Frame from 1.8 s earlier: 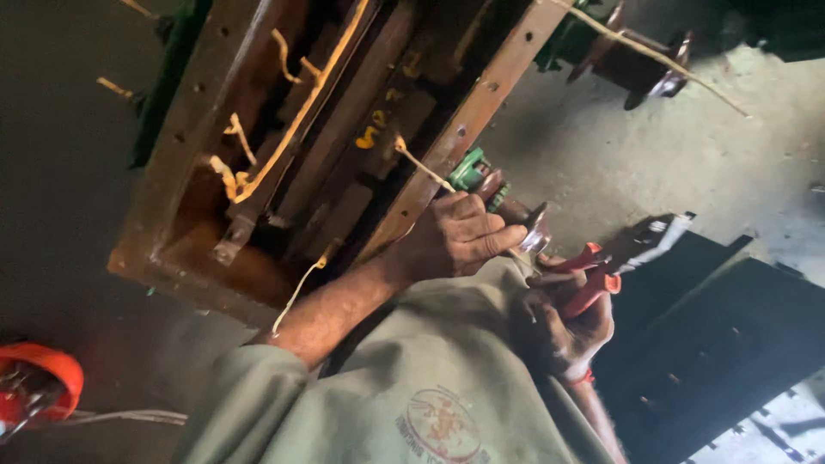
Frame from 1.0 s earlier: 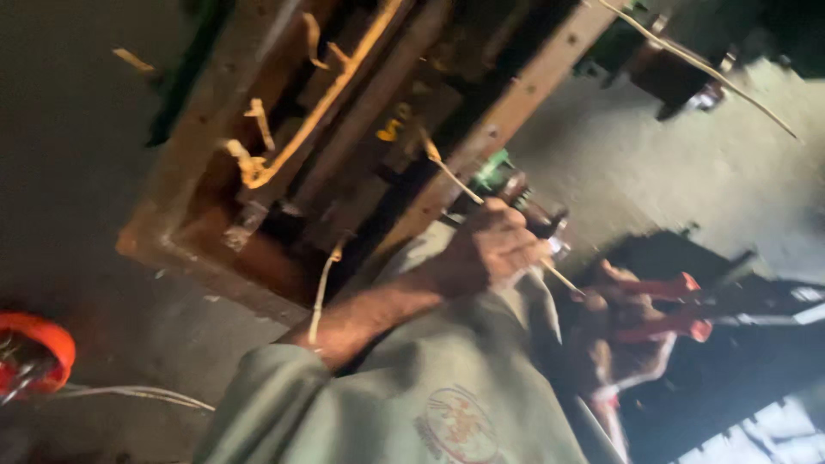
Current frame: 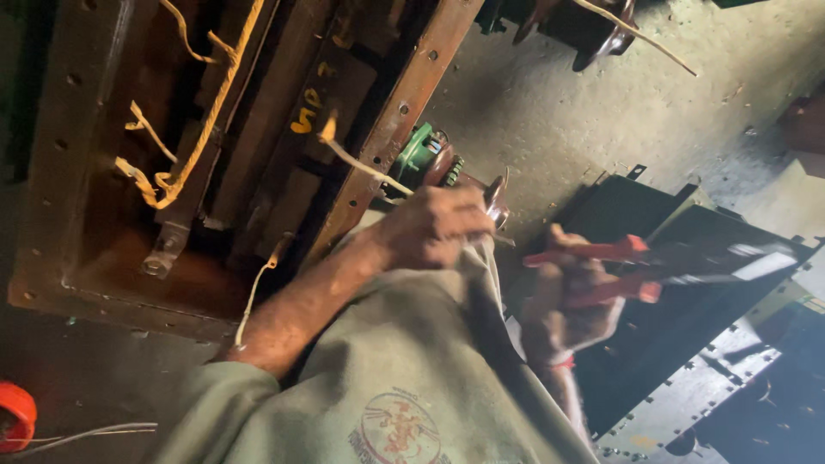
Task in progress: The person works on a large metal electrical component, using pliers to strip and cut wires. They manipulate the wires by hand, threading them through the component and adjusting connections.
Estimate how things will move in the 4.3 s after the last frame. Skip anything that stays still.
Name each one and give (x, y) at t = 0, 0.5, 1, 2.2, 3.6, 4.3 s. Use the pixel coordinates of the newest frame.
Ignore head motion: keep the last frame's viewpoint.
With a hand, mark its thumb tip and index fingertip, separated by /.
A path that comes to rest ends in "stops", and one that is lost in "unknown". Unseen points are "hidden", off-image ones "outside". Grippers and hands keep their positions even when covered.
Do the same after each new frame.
red-handled pliers: (664, 268) (547, 290) (528, 282) (521, 300) (544, 308) (530, 316)
paper-insulated lead wire: (392, 183) (412, 180) (422, 172) (401, 176) (414, 182) (417, 182)
left hand: (473, 240)/(489, 237) (512, 238)/(531, 229) (522, 251)/(538, 232) (500, 255)/(516, 235) (507, 270)/(530, 239) (515, 265)/(523, 243)
right hand: (548, 267)/(580, 264) (521, 301)/(539, 291) (495, 284)/(517, 283) (497, 312)/(507, 293) (533, 354)/(518, 323) (514, 363)/(510, 328)

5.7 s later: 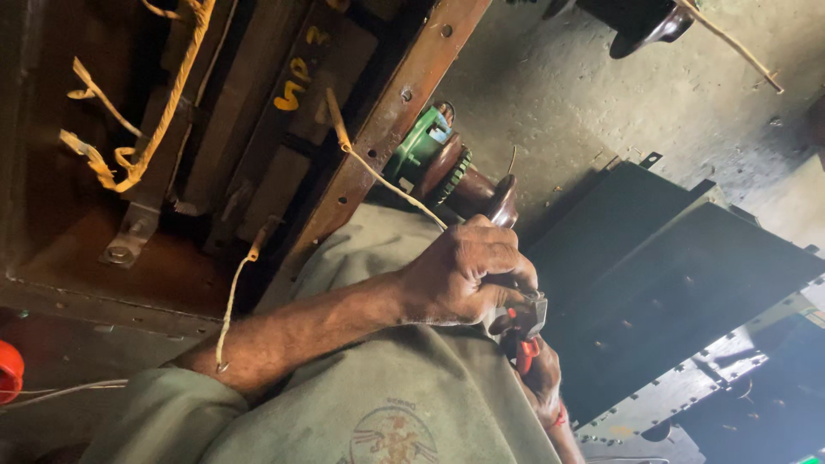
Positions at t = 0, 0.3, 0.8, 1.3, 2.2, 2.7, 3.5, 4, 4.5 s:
red-handled pliers: (527, 330) (539, 335) (533, 331) (538, 347) (547, 315) (528, 307) (527, 303) (545, 293) (650, 265)
paper-insulated lead wire: (412, 201) (412, 202) (411, 205) (412, 201) (408, 208) (411, 207) (410, 205) (415, 215) (389, 168)
left hand: (522, 303)/(527, 286) (514, 305)/(520, 288) (512, 307)/(519, 288) (495, 314)/(513, 306) (503, 311)/(500, 304) (503, 315)/(502, 299) (502, 321)/(498, 305) (514, 303)/(514, 287) (366, 215)/(374, 174)
right hand: (503, 359)/(509, 333) (522, 378)/(521, 340) (503, 371)/(509, 337) (535, 397)/(521, 357) (551, 319)/(542, 302) (523, 323)/(532, 320) (523, 311)/(540, 301) (522, 310)/(524, 295) (614, 318)/(609, 299)

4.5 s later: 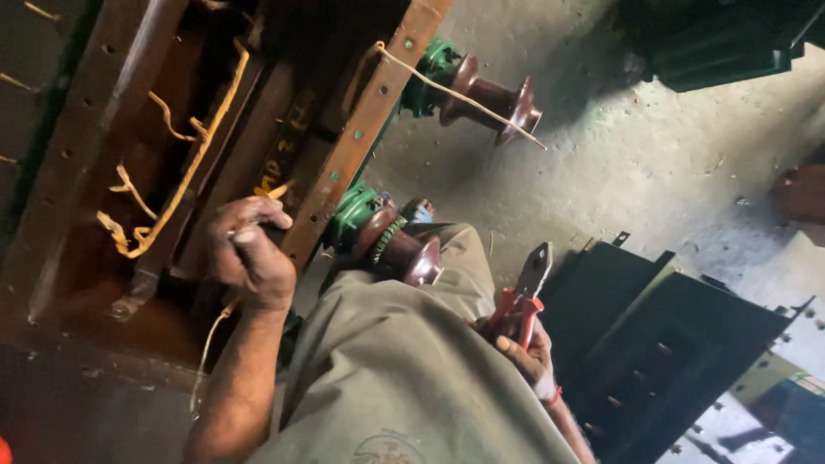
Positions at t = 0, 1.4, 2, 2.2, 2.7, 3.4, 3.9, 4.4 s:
red-handled pliers: (526, 294) (655, 165) (572, 90) (573, 85) (572, 77) (564, 88) (547, 77) (538, 90)
paper-insulated lead wire: (459, 95) (404, 35) outside outside outside outside outside outside
left hand: (246, 225)/(257, 202) (402, 28)/(394, 45) (525, 69)/(551, 4) (531, 16)/outside outside (542, 22)/(553, 21) (527, 29)/(533, 37) (545, 57)/(545, 39)
right hand: (502, 341)/(501, 327) (625, 200)/(623, 189) (549, 127)/(555, 122) (547, 118)/(551, 112) (531, 118)/(557, 101) (528, 133)/(552, 115) (517, 122)/(545, 98) (520, 123)/(538, 122)

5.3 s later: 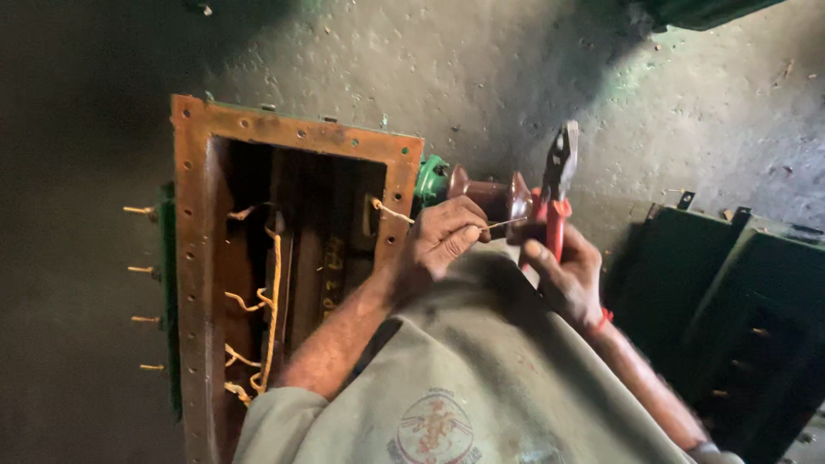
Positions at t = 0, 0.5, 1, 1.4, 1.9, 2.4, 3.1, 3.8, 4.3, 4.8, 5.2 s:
red-handled pliers: (557, 193) (575, 209) (570, 216) (578, 200) (570, 247) (563, 242) (565, 251) (606, 278) (596, 290) (590, 278) (573, 278)
paper-insulated lead wire: (411, 220) (418, 226) (424, 227) (421, 230) (402, 217) (397, 216) (397, 224) (399, 231) (400, 235) (406, 233) (407, 233)
left hand: (475, 230)/(481, 236) (484, 256)/(506, 234) (510, 257)/(515, 242) (508, 244)/(510, 231) (492, 223)/(495, 216) (490, 232)/(496, 215) (492, 242)/(492, 221) (490, 274)/(498, 237) (491, 276)/(486, 250) (503, 259)/(503, 233) (505, 253)/(505, 230)
right hand: (529, 246)/(527, 226) (532, 248)/(530, 249) (532, 247)/(530, 242) (548, 245)/(549, 237) (559, 271)/(565, 252) (542, 260)/(562, 253) (542, 273)/(559, 245) (642, 315)/(606, 306) (631, 310)/(592, 299) (577, 315)/(592, 265) (556, 317)/(563, 294)

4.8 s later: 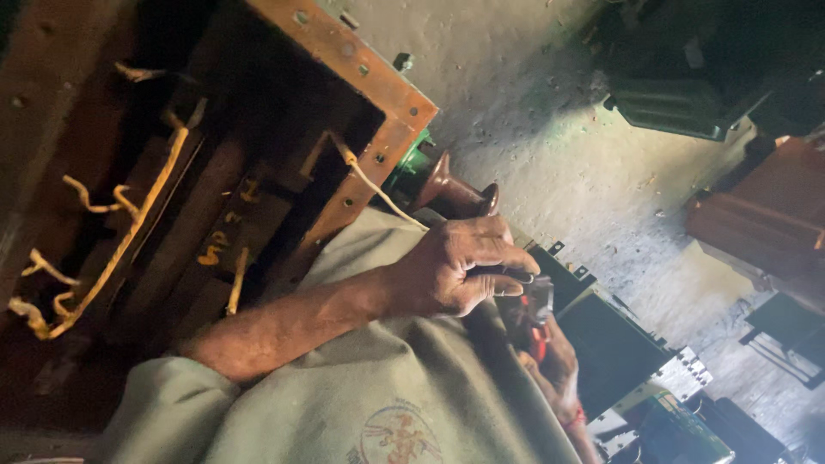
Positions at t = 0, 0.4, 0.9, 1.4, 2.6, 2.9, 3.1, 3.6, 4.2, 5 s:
red-handled pliers: (538, 320) (526, 315) (524, 317) (526, 316) (534, 323) (535, 322) (532, 323) (547, 334) (535, 334) (536, 328)
left hand: (515, 295)/(530, 270) (520, 291)/(534, 269) (517, 295)/(529, 272) (514, 294)/(529, 271) (512, 297)/(528, 280) (515, 296)/(530, 279) (513, 299)/(527, 280) (507, 307)/(523, 289) (500, 305)/(520, 286) (507, 309)/(514, 281)
right hand: (517, 351)/(541, 307) (502, 348)/(506, 324) (504, 351)/(509, 315) (501, 352)/(508, 317) (514, 361)/(514, 329) (511, 359)/(512, 331) (512, 363)/(511, 334) (553, 385)/(539, 341) (533, 385)/(518, 342) (517, 367)/(516, 334)

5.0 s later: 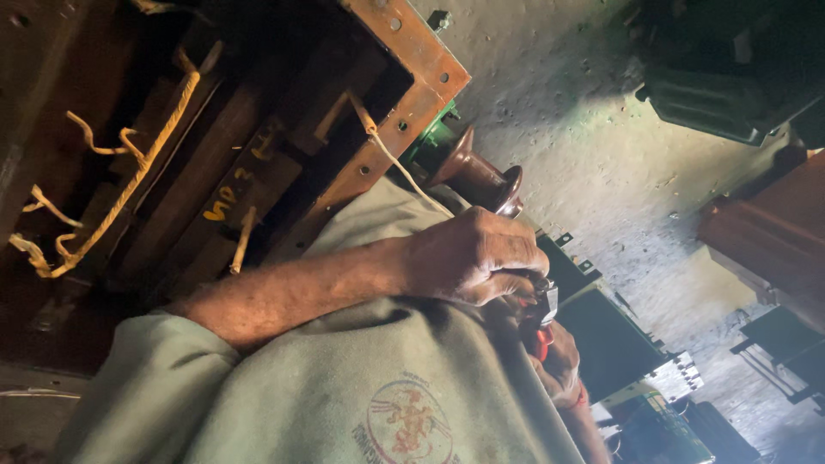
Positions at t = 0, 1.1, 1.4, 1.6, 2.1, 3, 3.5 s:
red-handled pliers: (544, 320) (539, 317) (549, 311) (530, 308) (523, 302) (549, 296) (521, 250)
paper-insulated lead wire: (432, 201) (430, 201) (431, 203) (430, 202) (427, 205) (424, 190) (379, 190)
left hand: (524, 299)/(538, 272) (516, 292)/(528, 287) (513, 307)/(528, 280) (511, 314)/(515, 288) (504, 315)/(506, 289) (524, 297)/(519, 276) (411, 166)/(424, 145)
right hand: (521, 357)/(523, 323) (517, 337)/(523, 313) (520, 339)/(528, 316) (513, 343)/(514, 319) (515, 320)/(511, 308) (523, 322)/(530, 298) (494, 277)/(507, 256)

